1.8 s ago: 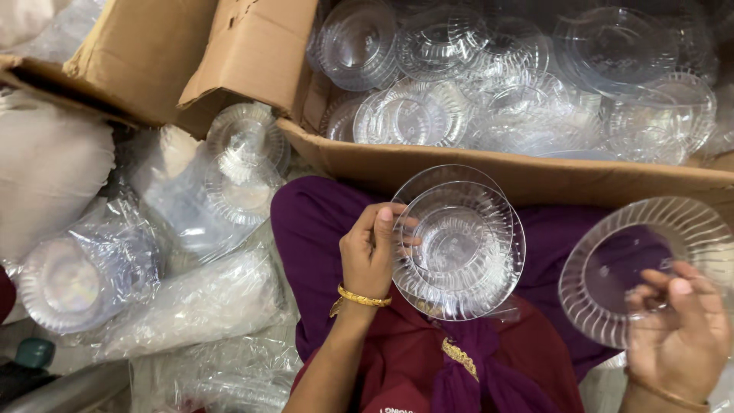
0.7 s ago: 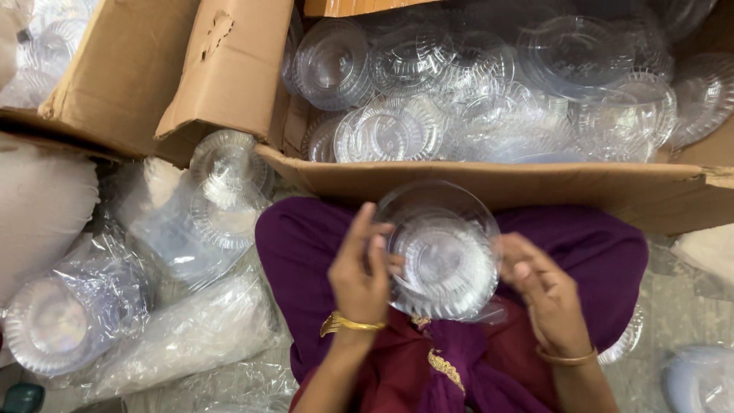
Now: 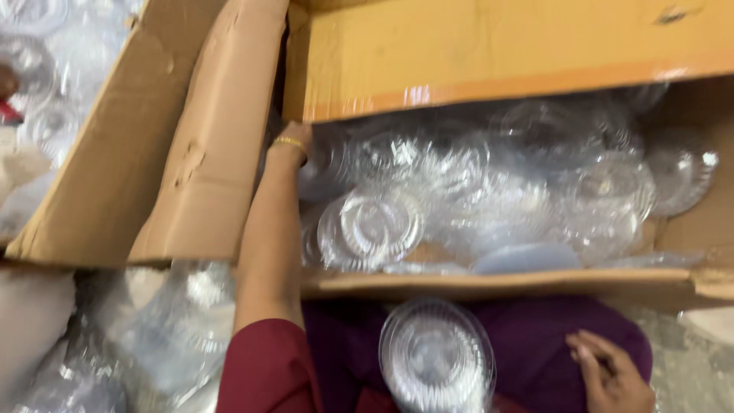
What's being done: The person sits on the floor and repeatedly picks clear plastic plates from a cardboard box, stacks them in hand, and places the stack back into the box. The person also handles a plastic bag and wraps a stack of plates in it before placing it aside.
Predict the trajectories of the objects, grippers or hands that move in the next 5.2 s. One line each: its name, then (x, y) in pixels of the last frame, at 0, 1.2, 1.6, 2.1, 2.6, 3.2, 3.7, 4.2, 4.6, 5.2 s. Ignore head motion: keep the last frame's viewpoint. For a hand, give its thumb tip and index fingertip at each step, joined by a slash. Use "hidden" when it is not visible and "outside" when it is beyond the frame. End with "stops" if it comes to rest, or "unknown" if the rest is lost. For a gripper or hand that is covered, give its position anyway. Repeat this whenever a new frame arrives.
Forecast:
stack of clear plates with plastic bag: (437, 356) (437, 356) (443, 379) (443, 401) stops
clear ribbed plastic plate: hidden hidden (444, 362) (466, 353) hidden hidden hidden hidden hidden hidden
bunch of clear plastic plates: (321, 161) (383, 191) (280, 401) (274, 400) (351, 366) (405, 377) (420, 388) (442, 384) (587, 347) (649, 362)
clear ribbed plastic plate: hidden hidden hidden hidden hidden hidden hidden hidden (355, 360) (393, 367)
left hand: (332, 153)/(324, 100) (343, 182)/(319, 165) (234, 401)/(227, 360) (230, 402)/(236, 356) (305, 366)/(303, 345) (345, 380)/(353, 350) (331, 397)/(347, 345) (339, 406)/(366, 348) (285, 393)/(297, 333) (320, 391)/(334, 332)
right hand: (578, 341)/(578, 326) (585, 343)/(579, 334) (465, 330)/(473, 300) (493, 327)/(501, 312) unknown

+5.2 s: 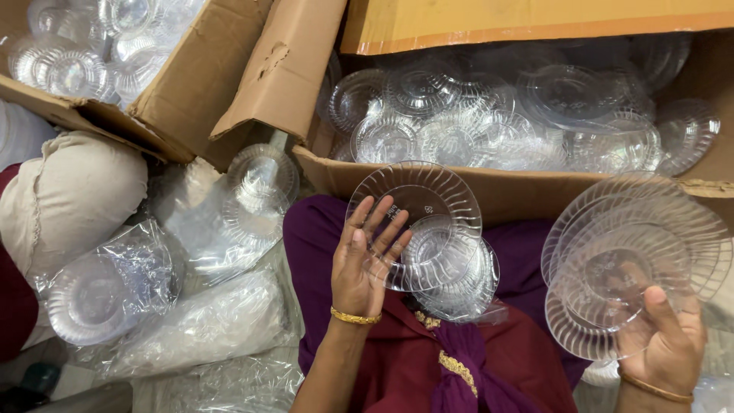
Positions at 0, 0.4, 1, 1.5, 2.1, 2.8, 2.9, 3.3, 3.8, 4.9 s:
bunch of clear plastic plates: (628, 266) (511, 328) (495, 335) (497, 338) (645, 357) (608, 304) (643, 306) (669, 317) outside (332, 267)
clear ribbed plastic plate: (414, 226) (446, 234) (470, 285) (454, 290) (433, 289) (442, 286) (444, 288) (479, 275) (612, 349) hidden
left hand: (356, 230)/(369, 199) (397, 250)/(383, 211) (430, 258)/(443, 228) (427, 260)/(431, 243) (394, 248)/(392, 233) (404, 250)/(405, 239) (406, 249)/(402, 240) (440, 238)/(441, 223) (623, 335)/(638, 321) (290, 267)/(281, 238)
right hand: (649, 298)/(662, 278) (553, 315)/(552, 291) (536, 321)/(537, 297) (535, 322)/(541, 295) (696, 333)/(682, 325) (652, 308)/(659, 289) (689, 315)/(704, 301) (720, 330)/(724, 318) outside (558, 267)/(550, 252)

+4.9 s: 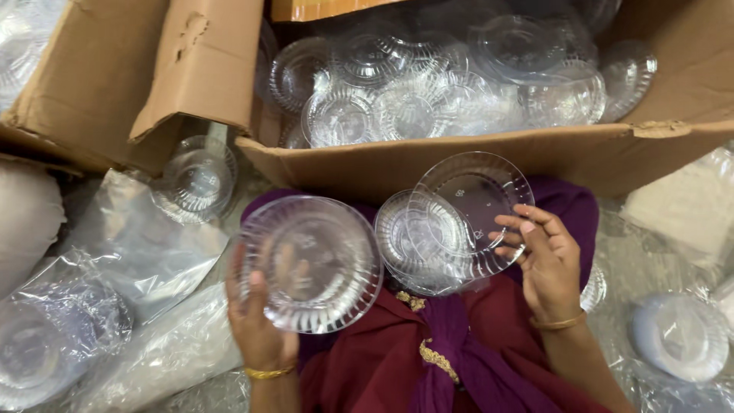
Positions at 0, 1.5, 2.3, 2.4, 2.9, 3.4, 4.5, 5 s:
bunch of clear plastic plates: (309, 264) (552, 234) (403, 253) (379, 250) (353, 252) (346, 248) (419, 241) (631, 206)
clear ribbed plastic plate: hidden hidden (541, 214) (519, 213) (489, 208) (482, 288) hidden hidden
left hand: (262, 273)/(246, 242) (405, 224)/(401, 191) (363, 245)/(366, 222) (346, 246)/(348, 220) (323, 249)/(322, 225) (316, 246)/(313, 221) (372, 239)/(372, 206) (341, 221)/(361, 206)
right hand: (528, 224)/(519, 211) (612, 242)/(605, 228) (596, 239)/(584, 217) (570, 241)/(561, 211) (532, 252)/(529, 210) (514, 245)/(530, 213) (466, 244)/(453, 233) (651, 238)/(651, 233)

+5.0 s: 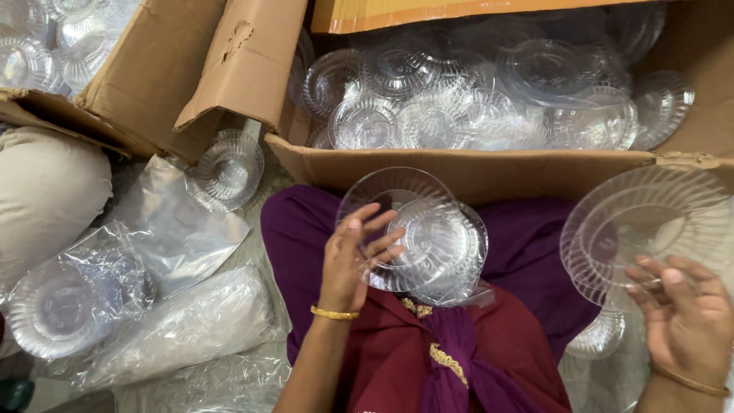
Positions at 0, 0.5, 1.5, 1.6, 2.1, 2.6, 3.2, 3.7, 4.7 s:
stack of clear plates with plastic bag: (438, 251) (438, 251) (427, 248) (425, 249) (429, 229) (430, 245) stops
bunch of clear plastic plates: (648, 239) (546, 241) hidden hidden hidden hidden hidden hidden hidden
clear ribbed plastic plate: (399, 228) (432, 235) (425, 245) (425, 246) hidden hidden hidden hidden hidden
few clear plastic plates: hidden hidden (402, 60) (402, 60) (398, 53) (436, 53) (422, 227) (392, 213) (494, 240)
clear ribbed plastic plate: hidden hidden hidden hidden hidden hidden (558, 245) (540, 247) hidden
left hand: (353, 222)/(375, 210) (380, 237)/(394, 224) (368, 238)/(377, 224) (359, 232)/(369, 220) (361, 220)/(377, 212) (352, 204)/(376, 187) (363, 223)/(356, 191) (343, 217)/(333, 190) (421, 232)/(422, 204)
right hand: (667, 273)/(668, 269) (574, 256)/(569, 246) (581, 163)/(578, 146) (539, 105)/(540, 86) (398, 88)/(376, 58) (490, 105)/(492, 54) (609, 249)/(592, 224) (602, 250)/(574, 230) (578, 237)/(548, 222)

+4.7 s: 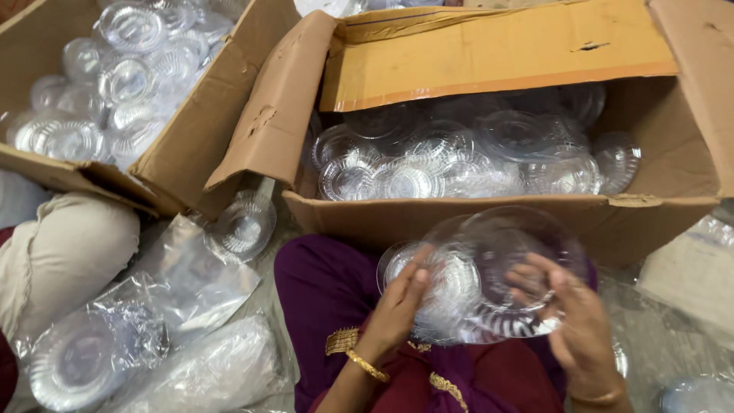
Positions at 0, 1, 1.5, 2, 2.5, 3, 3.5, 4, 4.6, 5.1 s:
clear ribbed plastic plate: hidden hidden hidden (438, 148) (435, 134) (376, 265) (407, 261) (469, 277) (324, 262) (305, 250)
few clear plastic plates: hidden hidden hidden hidden (559, 149) (547, 142) (538, 140) (483, 279) (335, 281) (320, 271)
left hand: (423, 273)/(423, 249) (420, 283)/(432, 268) (390, 281)/(374, 249) (459, 143)/(464, 138) (435, 139)/(443, 140) (319, 266)/(332, 252) (368, 251)/(378, 234) (422, 273)/(424, 254) (294, 277)/(296, 268) (268, 273)/(271, 263)
right hand: (565, 273)/(538, 263) (522, 298)/(517, 273) (514, 301)/(514, 277) (483, 140)/(492, 114) (506, 145)/(563, 116) (506, 138)/(542, 145) (564, 126)/(567, 125) (552, 268)/(553, 248) (537, 275)/(540, 267) (531, 274)/(535, 266)

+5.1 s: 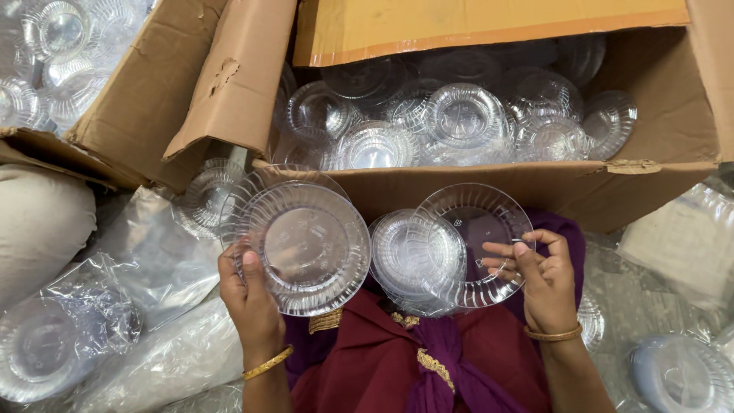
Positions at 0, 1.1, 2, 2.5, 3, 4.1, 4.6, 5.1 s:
clear ribbed plastic plate: (287, 227) (394, 233) (390, 248) hidden hidden hidden hidden hidden
few clear plastic plates: (304, 248) (406, 251) (525, 266) (492, 282) (554, 267) (392, 254) (420, 240) (367, 233)
left hand: (247, 253)/(251, 241) (361, 238)/(358, 222) (346, 241)/(352, 243) (415, 259)/(425, 244) (393, 245)/(382, 219) (351, 250)/(357, 227) (381, 241)/(370, 213) (321, 235)/(338, 221)
right hand: (522, 245)/(526, 236) (623, 282)/(652, 282) (555, 271)/(557, 254) (527, 275)/(522, 259) (592, 266)/(585, 252) (599, 254)/(600, 243) (579, 270)/(573, 250) (556, 246)/(551, 236)

